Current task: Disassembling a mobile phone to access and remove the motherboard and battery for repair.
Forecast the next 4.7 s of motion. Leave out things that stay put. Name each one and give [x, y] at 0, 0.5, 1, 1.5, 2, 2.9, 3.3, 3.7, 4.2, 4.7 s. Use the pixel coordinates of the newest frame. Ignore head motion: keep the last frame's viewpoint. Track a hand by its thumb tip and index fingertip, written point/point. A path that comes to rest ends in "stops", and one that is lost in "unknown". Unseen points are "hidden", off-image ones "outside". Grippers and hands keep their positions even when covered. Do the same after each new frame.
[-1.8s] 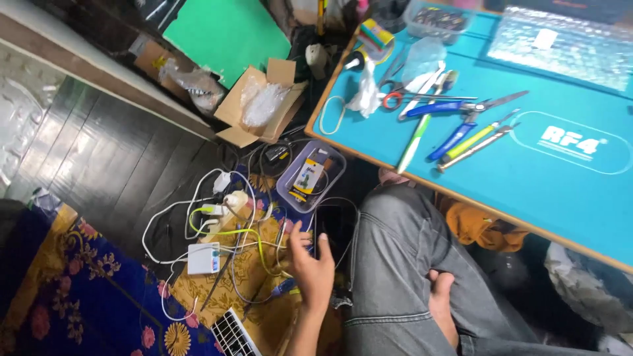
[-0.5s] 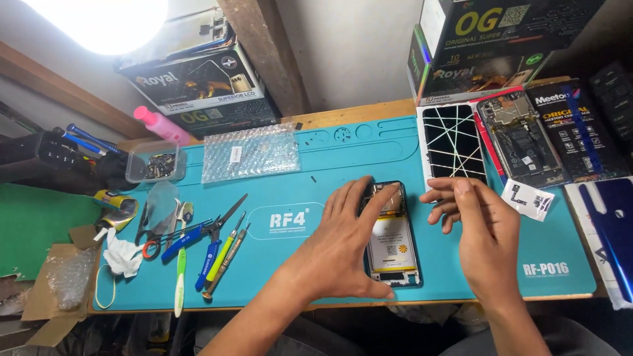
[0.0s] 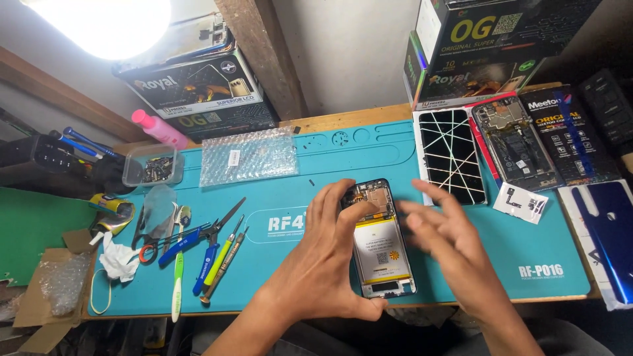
white battery with yellow edges: [380, 251] [374, 244] [374, 248] [377, 250] [388, 248] [386, 252] [383, 246] [375, 240] [372, 237] [386, 240]
left hand: [386, 305]/[380, 200] [349, 238]/[346, 215] [356, 240]/[359, 232] [363, 245]/[364, 231] [357, 250]/[351, 222] [349, 234]/[358, 236] [362, 244]/[358, 232] [362, 235]/[360, 226] [363, 238]/[345, 219] [374, 242]/[356, 220]
right hand: [413, 221]/[410, 184] [373, 243]/[373, 203] [372, 246]/[368, 207] [376, 247]/[368, 210] [387, 242]/[383, 204] [385, 248]/[389, 194] [381, 245]/[391, 192] [412, 223]/[414, 193] [415, 224]/[415, 195] [403, 235]/[416, 188]

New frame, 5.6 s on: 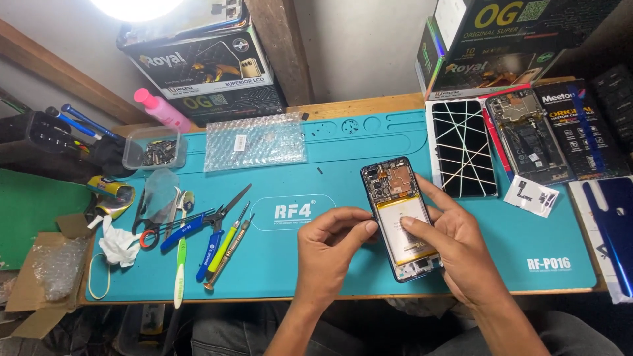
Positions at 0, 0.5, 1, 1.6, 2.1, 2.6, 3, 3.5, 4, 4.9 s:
empty silver phone midframe: [193, 16] [193, 16] [193, 16] [193, 16] [193, 16] [193, 16] [193, 16] [193, 16] [148, 26] [344, 228]
left hand: [373, 225]/[372, 216] [373, 227]/[370, 223] [369, 229]/[367, 214] [371, 233]/[372, 221] [369, 228]/[374, 220] [370, 221]/[378, 222] [328, 204]/[336, 202] [168, 30]/[196, 50] [162, 40]/[179, 42] [316, 239]/[330, 223]
right hand: [405, 221]/[412, 174] [403, 224]/[410, 175] [406, 225]/[417, 175] [410, 227]/[419, 176] [410, 229]/[418, 176] [405, 231]/[414, 179] [404, 224]/[417, 175] [401, 218]/[425, 174] stops

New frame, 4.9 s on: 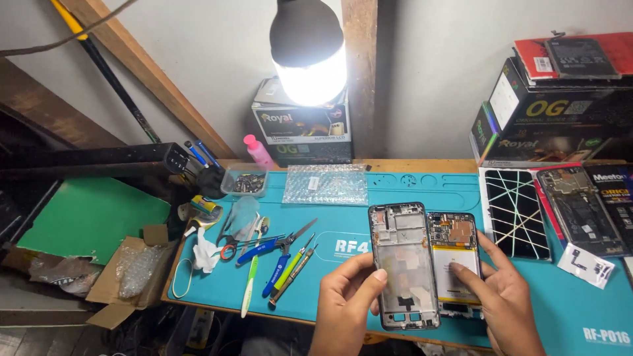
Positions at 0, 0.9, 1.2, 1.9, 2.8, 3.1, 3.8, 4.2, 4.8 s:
empty silver phone midframe: [404, 266] [416, 279] [418, 281] [401, 290] [391, 287] [397, 283] [388, 283] [337, 238] [282, 91]
left hand: [382, 270]/[393, 259] [397, 282]/[406, 269] [398, 285]/[406, 274] [394, 285]/[380, 246] [401, 300]/[386, 256] [425, 314]/[372, 254] [418, 307]/[367, 253] [322, 244]/[308, 219] [293, 109]/[278, 105]

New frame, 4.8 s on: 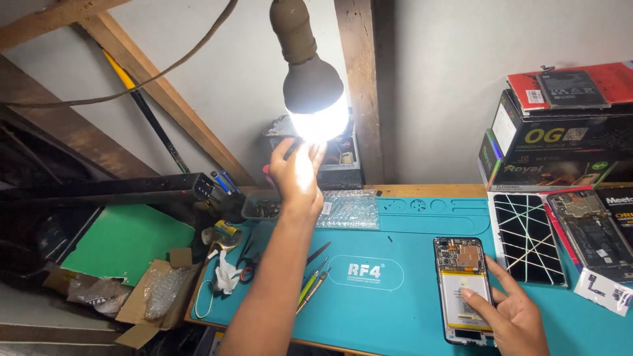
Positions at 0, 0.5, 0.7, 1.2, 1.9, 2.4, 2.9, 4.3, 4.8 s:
opened phone with exposed motherboard: [465, 290] [462, 289] [461, 289] [444, 287] [455, 277] [491, 272] [470, 284] [463, 294] [447, 307]
white battery with yellow edges: [466, 301] [463, 299] [462, 300] [441, 297] [452, 286] [488, 283] [469, 294] [466, 306] [451, 323]
empty silver phone midframe: [297, 129] [333, 134] stops
left hand: [307, 143]/[293, 139] [355, 198]/[358, 202] [446, 294]/[419, 260] [433, 299]/[414, 262] [368, 279]/[376, 268] [393, 291]/[394, 290] [385, 283]/[384, 279] [393, 248]/[397, 244] [417, 276]/[410, 252]
right hand: [467, 291]/[487, 255] [465, 291]/[482, 253] [465, 292]/[482, 254] [467, 298]/[472, 260] [468, 294]/[487, 252] [504, 291]/[527, 250] [483, 293]/[500, 254] [469, 296]/[480, 261] [452, 311]/[453, 272]

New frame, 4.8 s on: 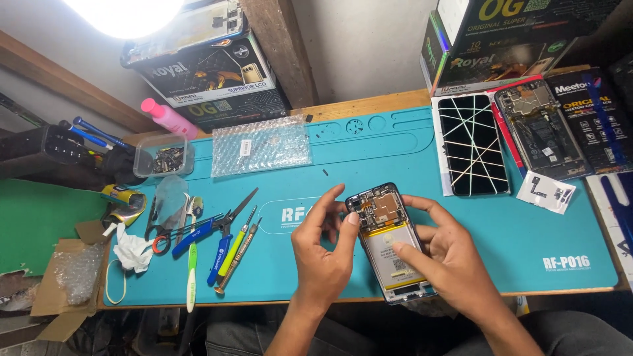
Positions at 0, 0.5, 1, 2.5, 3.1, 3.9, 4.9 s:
opened phone with exposed motherboard: [390, 242] [370, 263] [383, 240] [403, 231] [405, 229] [404, 233] [409, 210]
white battery with yellow edges: [395, 256] [376, 277] [386, 254] [404, 243] [419, 248] [417, 250] [417, 237]
left hand: [354, 216]/[344, 188] [361, 218]/[355, 223] [354, 220]/[343, 189] [332, 217]/[335, 212] [405, 219]/[406, 210] [412, 279]/[406, 242] [408, 250]/[378, 224]
right hand: [395, 245]/[395, 200] [375, 264]/[367, 218] [389, 243]/[391, 197] [408, 233]/[422, 187] [408, 232]/[418, 183] [423, 227]/[416, 181] [427, 231]/[445, 187]

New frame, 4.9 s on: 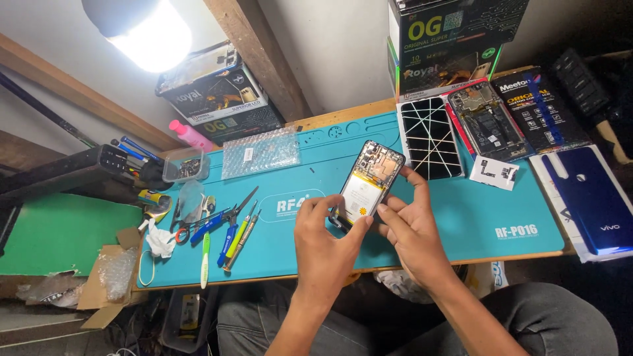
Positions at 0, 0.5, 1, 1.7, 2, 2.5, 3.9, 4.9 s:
opened phone with exposed motherboard: [367, 188] [364, 189] [378, 195] [364, 211] [363, 212] [365, 222] [369, 208] [369, 218]
white battery with yellow edges: [360, 200] [356, 202] [282, 196] [271, 197] stops
left hand: [365, 219]/[343, 200] [366, 221]/[332, 200] [277, 203]/[283, 203] [325, 205]/[315, 179] [351, 203]/[347, 164] [355, 204]/[353, 179] [305, 336]/[289, 337] [303, 243]/[330, 240]
right hand: [382, 204]/[397, 170] [378, 208]/[394, 169] [402, 199]/[409, 167] [384, 202]/[378, 172] [383, 202]/[372, 171] [378, 203]/[367, 176] [378, 193]/[380, 169] [380, 200]/[380, 178]

